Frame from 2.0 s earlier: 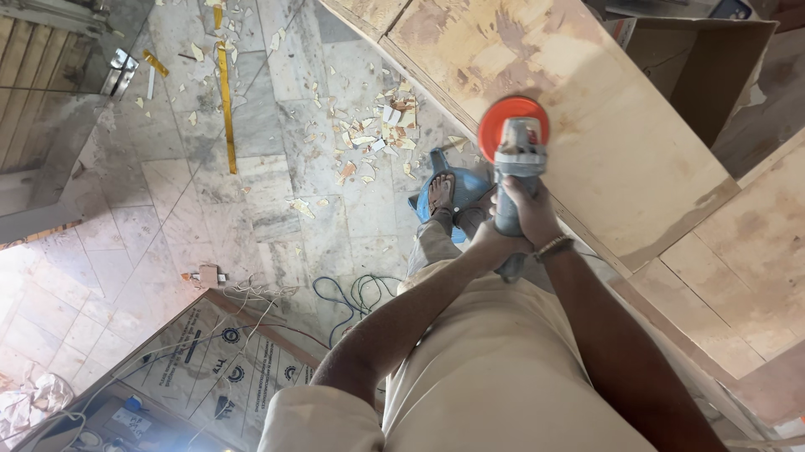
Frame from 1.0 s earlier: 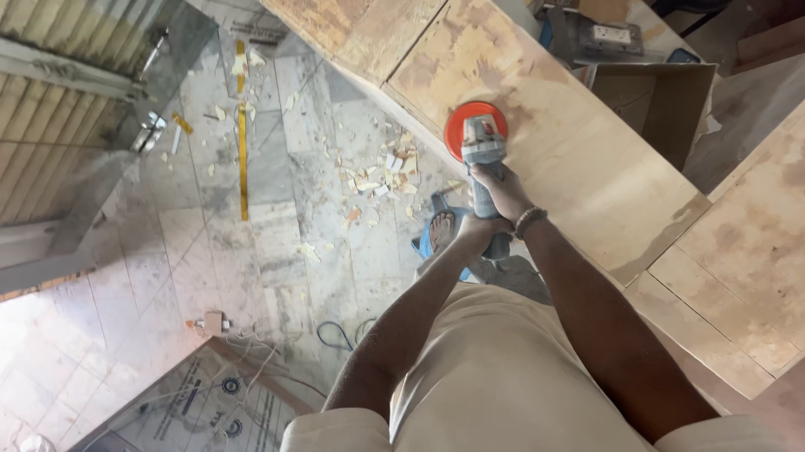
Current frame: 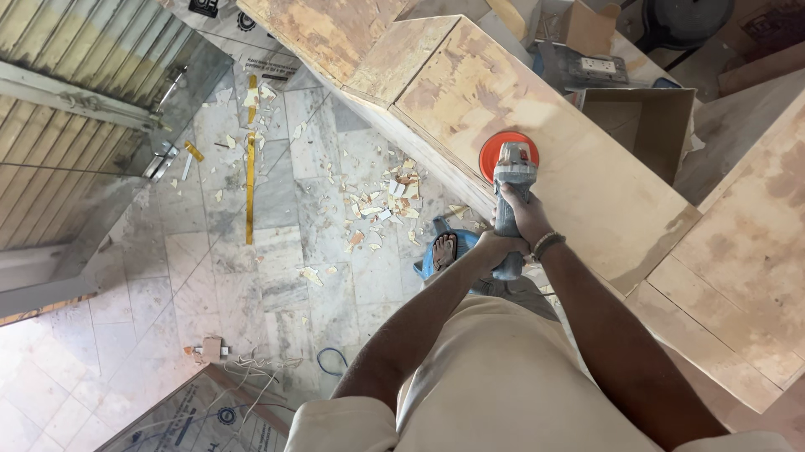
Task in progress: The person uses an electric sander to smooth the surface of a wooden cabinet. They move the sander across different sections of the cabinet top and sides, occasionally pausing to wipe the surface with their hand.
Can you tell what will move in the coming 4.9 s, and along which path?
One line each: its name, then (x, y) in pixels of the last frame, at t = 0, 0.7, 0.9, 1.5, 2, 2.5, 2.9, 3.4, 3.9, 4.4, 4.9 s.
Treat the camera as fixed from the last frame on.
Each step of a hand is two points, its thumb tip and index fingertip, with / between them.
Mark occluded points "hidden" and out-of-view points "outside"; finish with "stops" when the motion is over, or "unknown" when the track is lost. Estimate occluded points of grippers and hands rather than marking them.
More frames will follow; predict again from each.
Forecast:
grey electric sander with orange disc: (513, 175) (495, 181) (487, 178) (495, 157) (502, 150) (503, 162) (491, 150) (538, 143) (506, 104) (471, 94) (512, 140)
left hand: (527, 249)/(525, 248) (515, 254)/(512, 251) (512, 252)/(507, 246) (518, 230)/(515, 228) (526, 221)/(522, 219) (533, 227)/(528, 223) (523, 217)/(521, 216) (526, 214)/(514, 214) (494, 181)/(487, 183) (476, 170)/(474, 171) (496, 212)/(487, 208)
right hand: (504, 187)/(502, 195) (486, 193)/(483, 198) (480, 190)/(476, 196) (487, 167)/(486, 177) (493, 161)/(490, 169) (497, 173)/(493, 181) (484, 162)/(483, 170) (534, 142)/(520, 150) (497, 106)/(488, 118) (461, 97)/(458, 110) (504, 140)/(493, 151)

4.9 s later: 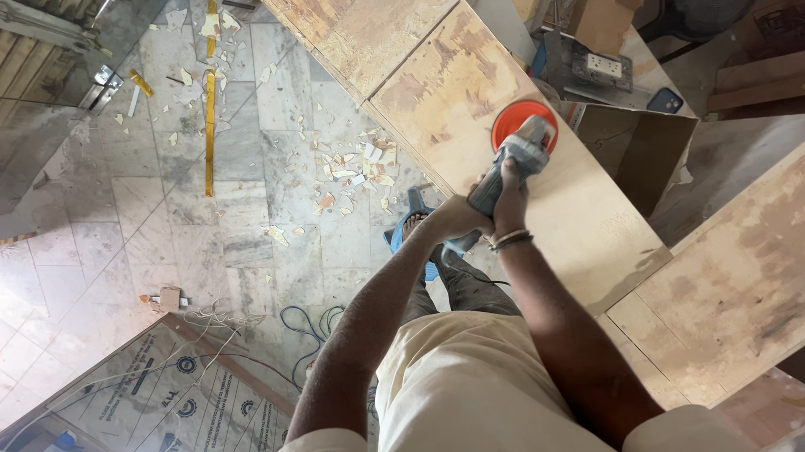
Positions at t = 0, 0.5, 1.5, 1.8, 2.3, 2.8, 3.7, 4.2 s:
grey electric sander with orange disc: (517, 158) (503, 90) (505, 139) (498, 94) (507, 118) (499, 122) (469, 197) (368, 145)
left hand: (488, 233)/(478, 222) (482, 177)/(472, 176) (481, 219)/(471, 210) (483, 183)/(476, 182) (495, 205)/(492, 202) (492, 202)/(488, 202) (472, 272)/(465, 263) (402, 214)/(402, 209)
right hand: (509, 159)/(494, 165) (496, 91)/(479, 106) (496, 138)/(485, 145) (487, 99)/(475, 108) (496, 126)/(488, 134) (488, 130)/(481, 138) (460, 208)/(457, 201) (360, 160)/(366, 163)

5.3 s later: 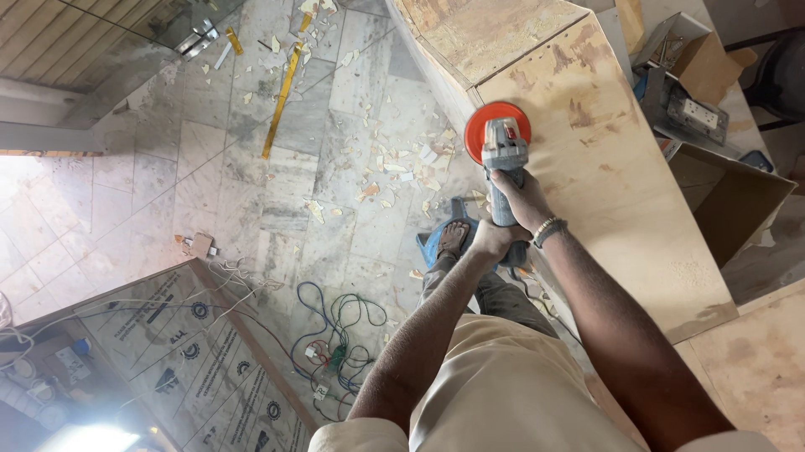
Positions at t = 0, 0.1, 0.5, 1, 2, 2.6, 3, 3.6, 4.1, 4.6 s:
grey electric sander with orange disc: (504, 157) (507, 158) (513, 158) (574, 239) (627, 363) (712, 417) (745, 310) (691, 157) (689, 61) (707, 14)
left hand: (530, 236)/(526, 224) (530, 235)/(526, 224) (530, 236)/(526, 231) (567, 316)/(555, 295) (564, 422)/(561, 400) (643, 435)/(625, 410) (664, 348)/(655, 336) (632, 231)/(624, 225) (627, 151)/(619, 148) (642, 113)/(630, 116)
right hand: (493, 172)/(493, 175) (496, 176)/(496, 179) (502, 171)/(502, 175) (563, 246)/(553, 244) (613, 378)/(604, 366) (709, 417)/(682, 399) (740, 312)/(715, 308) (680, 162)/(659, 168) (679, 63)/(652, 79) (699, 15)/(665, 36)

